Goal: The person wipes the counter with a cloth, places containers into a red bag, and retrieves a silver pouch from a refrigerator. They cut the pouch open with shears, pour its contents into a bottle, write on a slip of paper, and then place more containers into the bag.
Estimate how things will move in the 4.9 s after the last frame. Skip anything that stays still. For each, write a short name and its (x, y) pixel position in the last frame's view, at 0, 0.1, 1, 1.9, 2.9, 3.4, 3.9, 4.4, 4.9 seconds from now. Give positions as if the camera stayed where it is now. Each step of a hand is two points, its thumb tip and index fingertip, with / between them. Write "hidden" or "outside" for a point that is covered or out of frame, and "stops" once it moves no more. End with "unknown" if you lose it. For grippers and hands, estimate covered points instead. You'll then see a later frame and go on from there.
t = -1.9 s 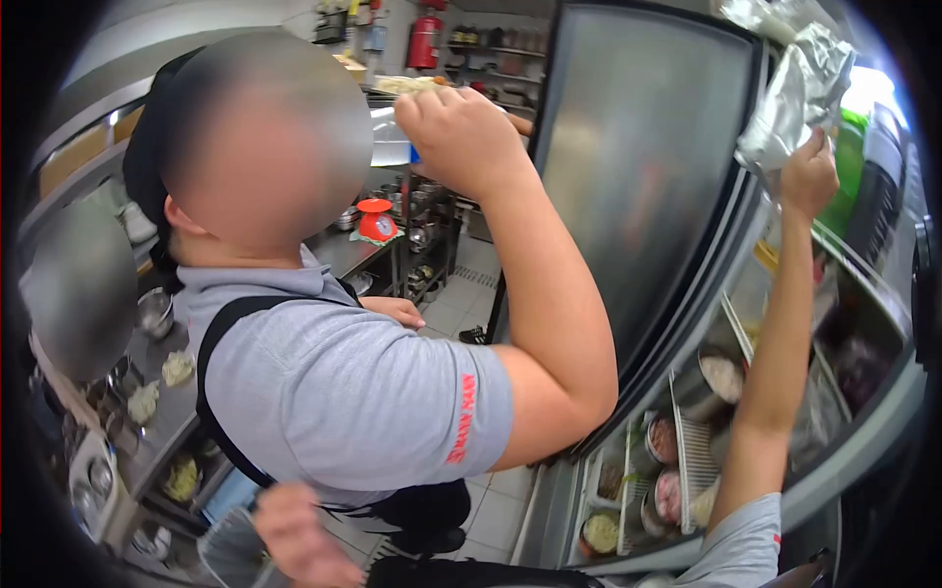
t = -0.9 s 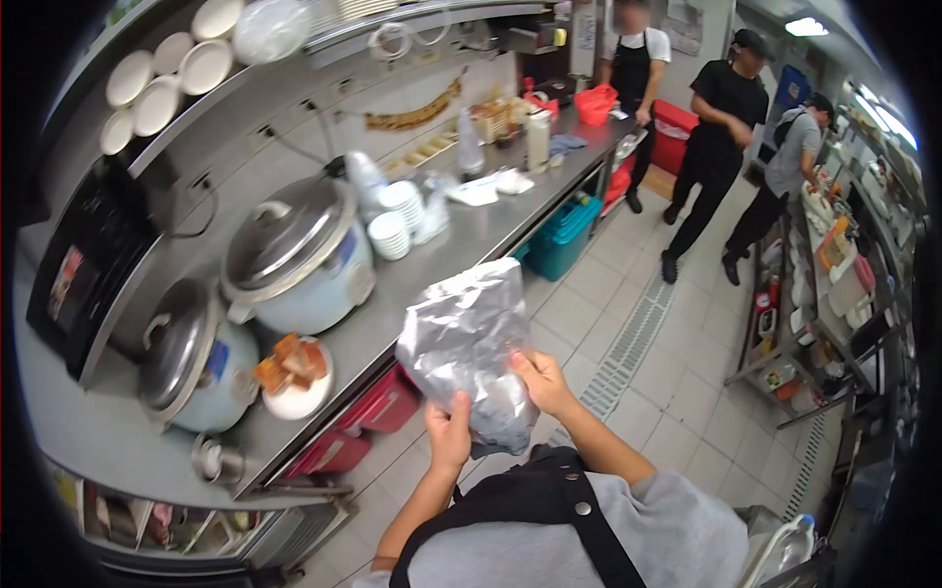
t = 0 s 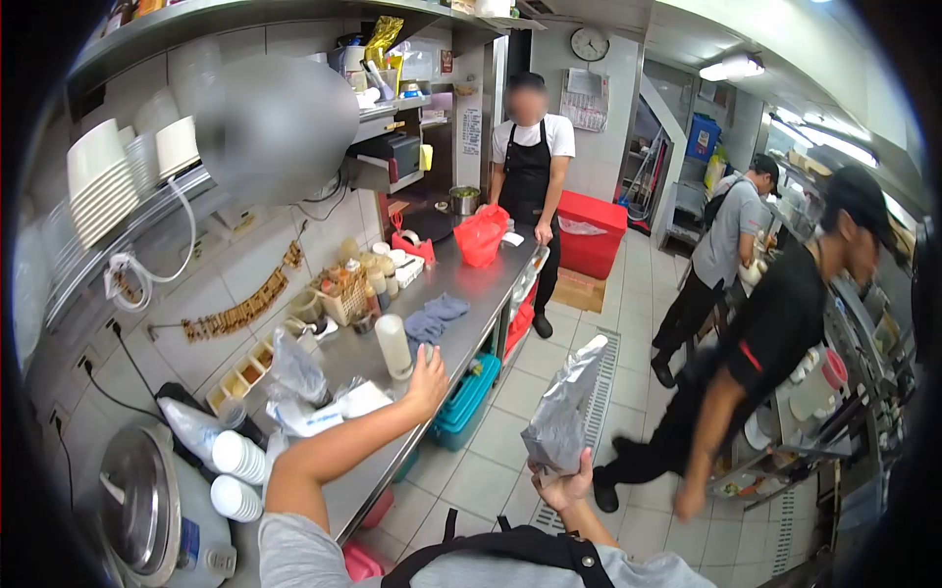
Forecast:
silver foil pouch with yellow label: (564, 413) (568, 388) (481, 288) (438, 276) (388, 276) (387, 287) (385, 292) stops
red-handled scissors: (397, 225) (397, 225) (397, 225) (397, 225) (425, 235) (419, 289) (407, 287) stops
left hand: (434, 402)/(444, 370) (427, 361)/(437, 340) (399, 339)/(371, 326) (429, 245)/(420, 242) (382, 270)/(375, 272) (379, 275)/(374, 276) (376, 282)/(373, 280) stops
right hand: (592, 445)/(549, 435) (591, 422)/(549, 412) (513, 289)/(490, 299) (421, 284)/(419, 309) (429, 232)/(422, 239) (424, 296)/(428, 285) (416, 294)/(416, 279) stops

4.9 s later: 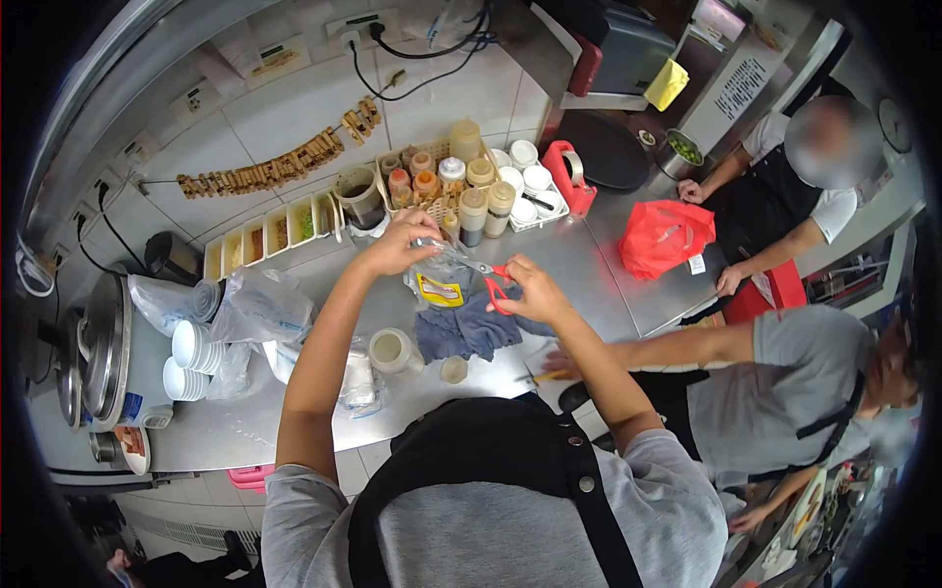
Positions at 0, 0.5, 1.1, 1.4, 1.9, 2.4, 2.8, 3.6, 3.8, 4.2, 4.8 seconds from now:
red-handled scissors: (490, 276) (490, 276) (487, 276) (481, 274) (475, 268) (481, 272) (483, 270) (557, 264) (525, 264) (514, 257) (514, 257)
yellow pencil: (548, 376) (548, 376) (548, 376) (548, 376) (548, 376) (548, 376) (548, 376) (548, 376) (548, 376) (548, 376) (564, 304)
left hand: (435, 251)/(438, 240) (433, 252)/(439, 242) (437, 252)/(437, 241) (438, 253)/(437, 241) (439, 252)/(438, 242) (442, 253)/(443, 239) (446, 248)/(445, 236) (444, 250)/(442, 239) (444, 251)/(441, 240) (446, 240)/(439, 226) (460, 232)/(452, 217)
right hand: (493, 303)/(510, 277) (496, 307)/(510, 275) (494, 305)/(507, 280) (487, 301)/(501, 279) (480, 294)/(495, 273) (485, 303)/(504, 282) (486, 298)/(506, 277) (565, 269)/(565, 264) (541, 267)/(539, 263) (538, 284)/(539, 277) (563, 302)/(570, 299)

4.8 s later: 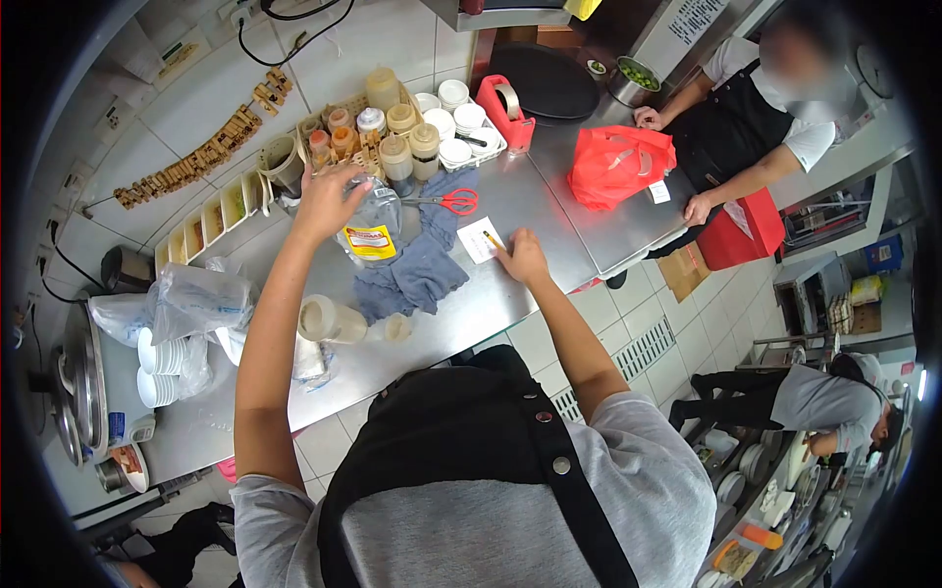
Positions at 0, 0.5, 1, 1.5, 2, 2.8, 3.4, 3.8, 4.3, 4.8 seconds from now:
yellow pencil: (495, 244) (497, 229) (551, 228) (609, 258) (574, 275) (581, 268) (581, 263) (574, 262) stops
small white paper slip: (480, 240) (478, 240) (533, 223) (570, 250) stops
right hand: (506, 243)/(514, 239) (494, 231)/(510, 229) (535, 226)/(543, 229) (585, 257)/(593, 261) (565, 275)/(569, 263) (565, 270)/(569, 264) stops

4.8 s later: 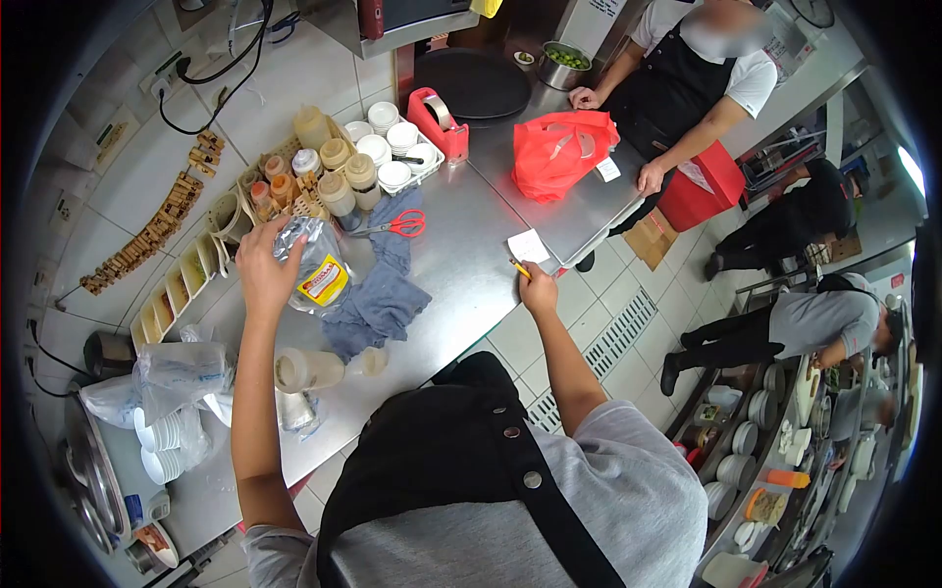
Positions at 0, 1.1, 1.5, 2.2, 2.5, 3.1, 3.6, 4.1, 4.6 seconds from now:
yellow pencil: (523, 270) (542, 255) (575, 229) (552, 238) (549, 237) (548, 246) stops
small white paper slip: (527, 247) (524, 250) (507, 247) (519, 247) stops
left hand: (300, 236)/(286, 217) (436, 408)/(435, 395) (512, 327)/(504, 306) (527, 287)/(513, 254) (529, 294)/(515, 264) stops
right hand: (523, 267)/(523, 260) (528, 259)/(544, 251) (545, 227)/(560, 218) (523, 231)/(521, 231) (523, 227)/(527, 232) (519, 241)/(530, 252) stops

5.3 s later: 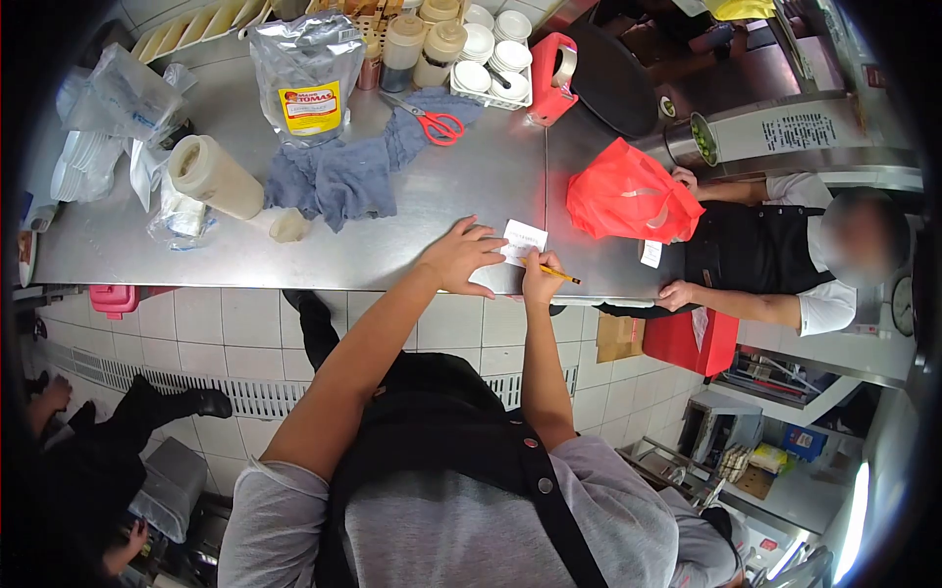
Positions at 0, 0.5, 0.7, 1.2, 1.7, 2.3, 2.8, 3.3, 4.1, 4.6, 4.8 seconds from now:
right hand: (533, 243)/(534, 263) (538, 246)/(538, 265) (539, 246)/(539, 265) (537, 246)/(538, 266) (537, 247)/(539, 266) (538, 247)/(539, 267) (538, 248)/(541, 267) (542, 249)/(543, 268) (543, 251)/(543, 270) (547, 252)/(547, 270) (551, 251)/(550, 270)

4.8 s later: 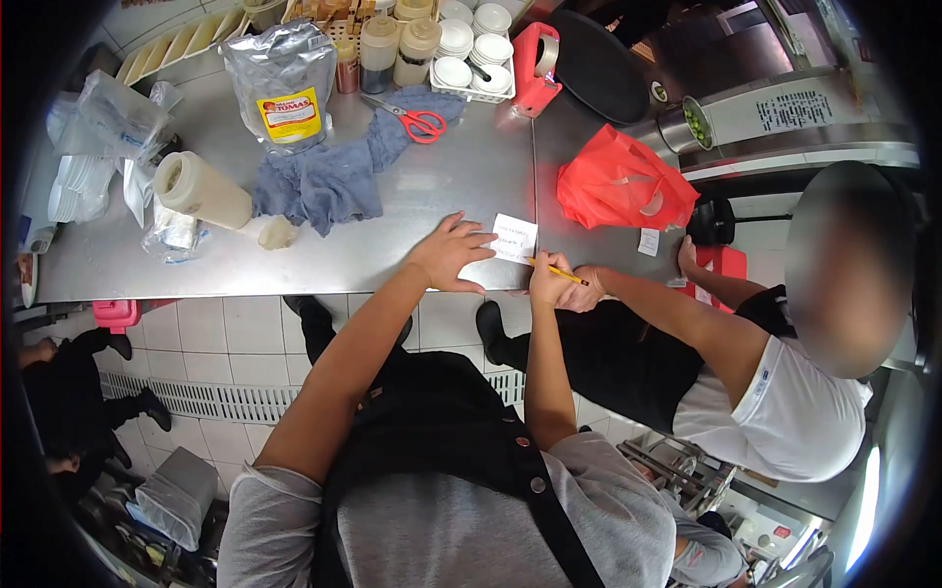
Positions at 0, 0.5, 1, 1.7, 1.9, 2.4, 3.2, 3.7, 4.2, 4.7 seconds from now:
yellow pencil: (561, 273) (558, 273) (560, 275) (551, 267) (581, 272) (574, 276) (538, 285) (590, 259) (564, 250) (566, 251)
small white paper slip: (514, 238) (514, 238) (514, 240) (513, 239) (513, 240) (514, 239) (537, 241) (530, 238) stops
left hand: (481, 289)/(492, 250) (482, 289)/(492, 250) (482, 289)/(492, 250) (482, 290)/(492, 250) (481, 290)/(492, 250) (481, 289)/(492, 250) (533, 278)/(540, 256) (539, 281)/(546, 255) (535, 294)/(541, 254) (534, 293)/(542, 253)
right hand: (542, 244)/(542, 263) (541, 246)/(541, 266) (545, 247)/(543, 265) (534, 239)/(537, 259) (566, 240)/(563, 259) (563, 246)/(558, 251) (542, 294)/(535, 274) (580, 252)/(575, 247) (554, 248)/(555, 243) (554, 247)/(553, 245)

